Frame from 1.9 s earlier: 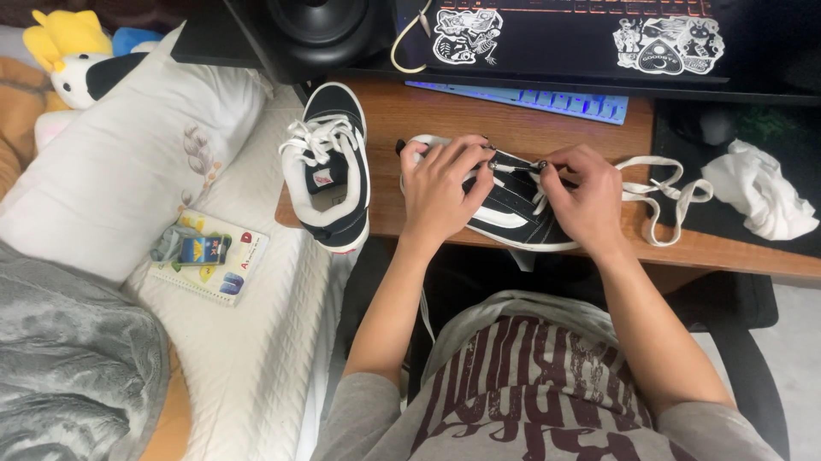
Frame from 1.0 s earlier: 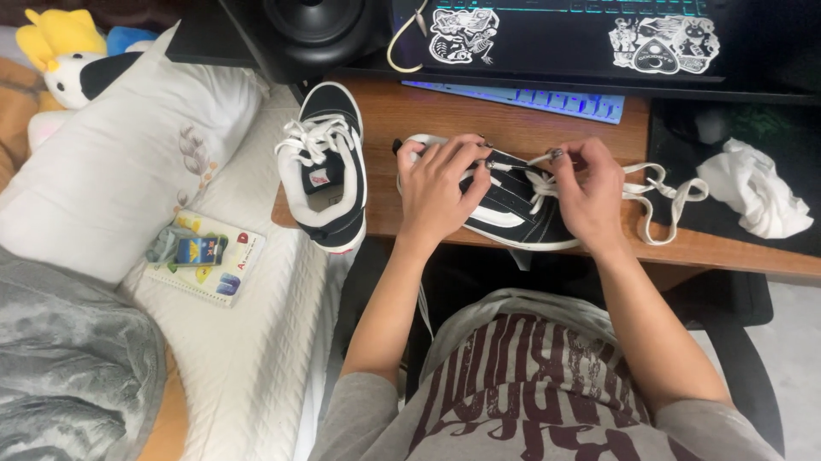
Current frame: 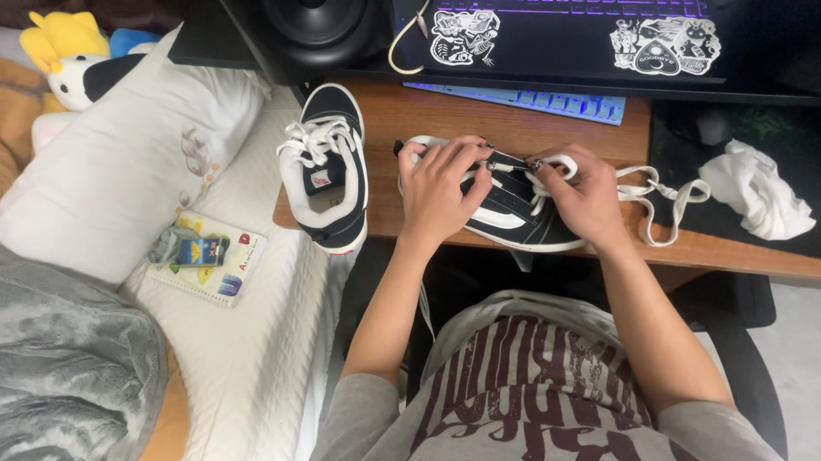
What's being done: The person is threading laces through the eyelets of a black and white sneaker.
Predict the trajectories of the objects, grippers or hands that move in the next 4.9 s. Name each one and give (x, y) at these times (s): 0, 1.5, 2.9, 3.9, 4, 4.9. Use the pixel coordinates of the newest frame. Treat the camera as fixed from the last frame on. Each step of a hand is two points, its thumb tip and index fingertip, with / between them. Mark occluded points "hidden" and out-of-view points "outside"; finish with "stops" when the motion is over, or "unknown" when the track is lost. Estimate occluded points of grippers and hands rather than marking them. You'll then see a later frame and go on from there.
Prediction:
white shoelace: (634, 192) (605, 158) (621, 162) (612, 169) (615, 166) (607, 163)
right hand: (541, 168)/(537, 165) (562, 158)/(554, 162) (550, 157)/(547, 149) (542, 161)/(539, 164) (561, 158)/(554, 161) (535, 166)/(537, 159)

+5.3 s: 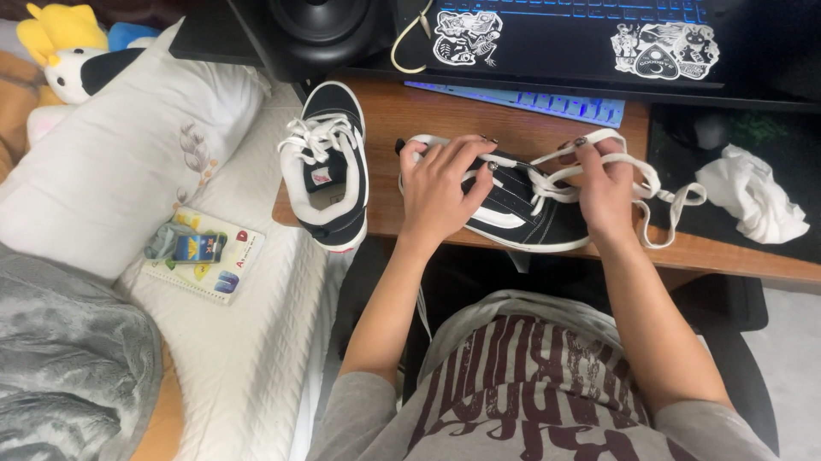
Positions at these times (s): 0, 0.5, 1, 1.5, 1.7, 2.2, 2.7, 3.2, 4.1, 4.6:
white shoelace: (622, 160) (612, 156) (601, 153) (598, 150) (600, 150) (597, 149) (576, 158) (542, 169) (553, 166) (544, 179)
right hand: (579, 143)/(564, 151) (565, 150)/(558, 158) (546, 158)/(543, 155) (534, 168)/(533, 159) (556, 148)/(548, 149) (559, 151)/(557, 167) (557, 208)/(554, 178) (548, 158)/(547, 155) (537, 209)/(536, 205) (543, 200)/(545, 189)

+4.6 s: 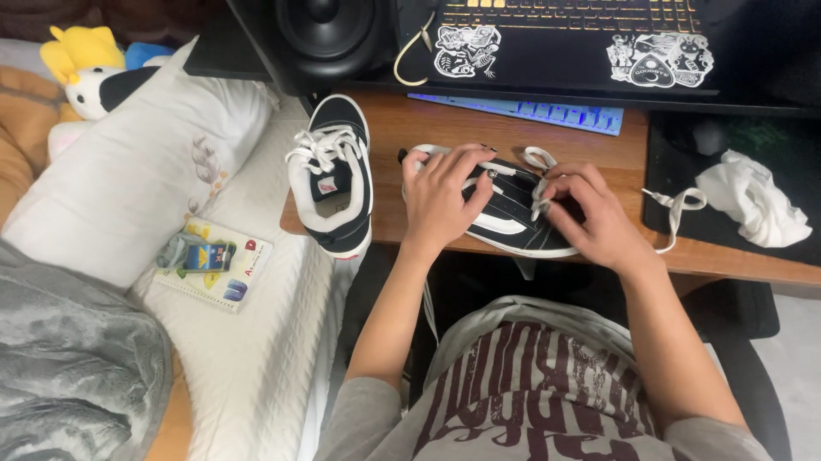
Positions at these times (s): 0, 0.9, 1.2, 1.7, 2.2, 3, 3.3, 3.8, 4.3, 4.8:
white shoelace: (544, 186) (552, 201) (558, 196) (560, 205) (566, 223) (578, 206) (582, 202) (594, 188) (603, 181) (607, 177)
right hand: (544, 206)/(545, 195) (538, 221)/(543, 212) (557, 202)/(559, 196) (544, 218)/(545, 210) (537, 226)/(542, 215) (549, 221)/(552, 211) (542, 230)/(547, 210) (560, 209)/(563, 199) (567, 205)/(567, 195) (555, 212)/(556, 205)

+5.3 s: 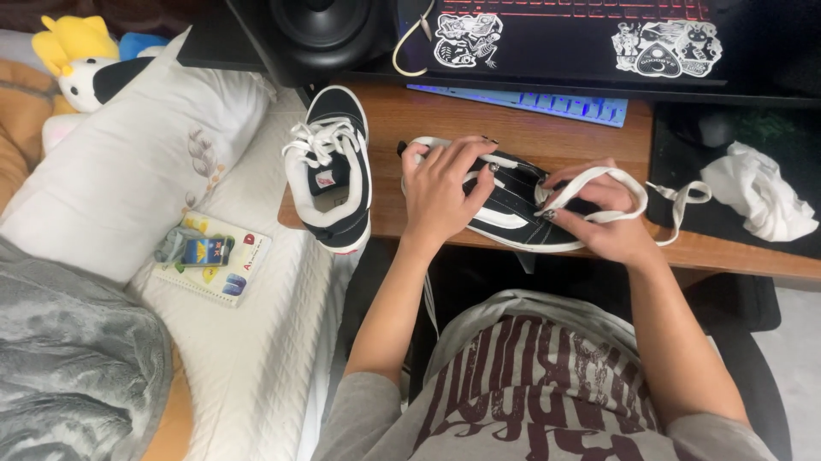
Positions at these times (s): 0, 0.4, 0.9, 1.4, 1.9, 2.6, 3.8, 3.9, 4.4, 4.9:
white shoelace: (600, 172) (598, 169) (596, 161) (597, 158) (587, 179) (578, 178) (596, 182) (590, 190) (574, 205) (642, 173)
right hand: (544, 213)/(547, 207) (543, 215)/(546, 209) (546, 220)/(546, 201) (553, 215)/(554, 193) (566, 202)/(566, 194) (553, 207)/(553, 191) (574, 194)/(573, 192) (551, 229)/(555, 192) (542, 228)/(542, 221) (673, 179)/(666, 198)

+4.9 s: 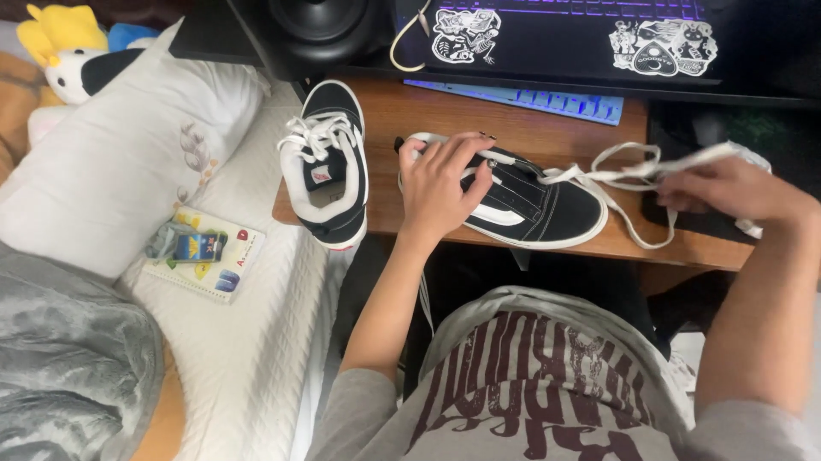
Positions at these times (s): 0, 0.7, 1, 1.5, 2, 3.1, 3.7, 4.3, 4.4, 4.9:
white shoelace: (635, 170) (655, 173) (664, 172) (597, 166) (648, 177) (638, 177) (607, 154) (616, 151) (611, 151) (618, 173)
right hand: (665, 176)/(658, 196) (556, 183)/(548, 173) (565, 173)/(565, 165) (611, 150)/(608, 142) (554, 175)/(551, 168) (560, 164)/(566, 150) (580, 157)/(575, 148) (589, 155)/(589, 153) (567, 158)/(568, 146) (576, 155)/(570, 157)

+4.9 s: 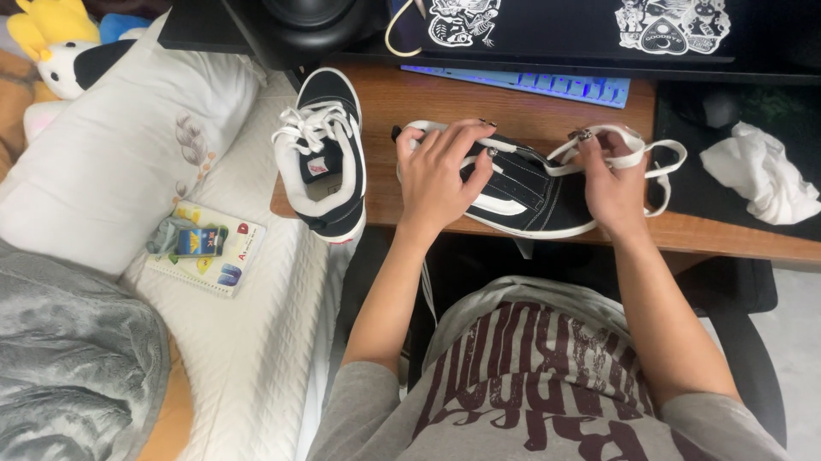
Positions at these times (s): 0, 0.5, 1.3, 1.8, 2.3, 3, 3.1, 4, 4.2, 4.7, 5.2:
right hand: (582, 141)/(576, 143) (593, 138)/(589, 142) (562, 145)/(561, 142) (588, 135)/(584, 139) (582, 131)/(578, 134) (547, 155)/(549, 146) (560, 151)/(558, 148) (553, 147)/(554, 141) (571, 135)/(561, 136) (634, 175)/(616, 164) (625, 176)/(645, 131)

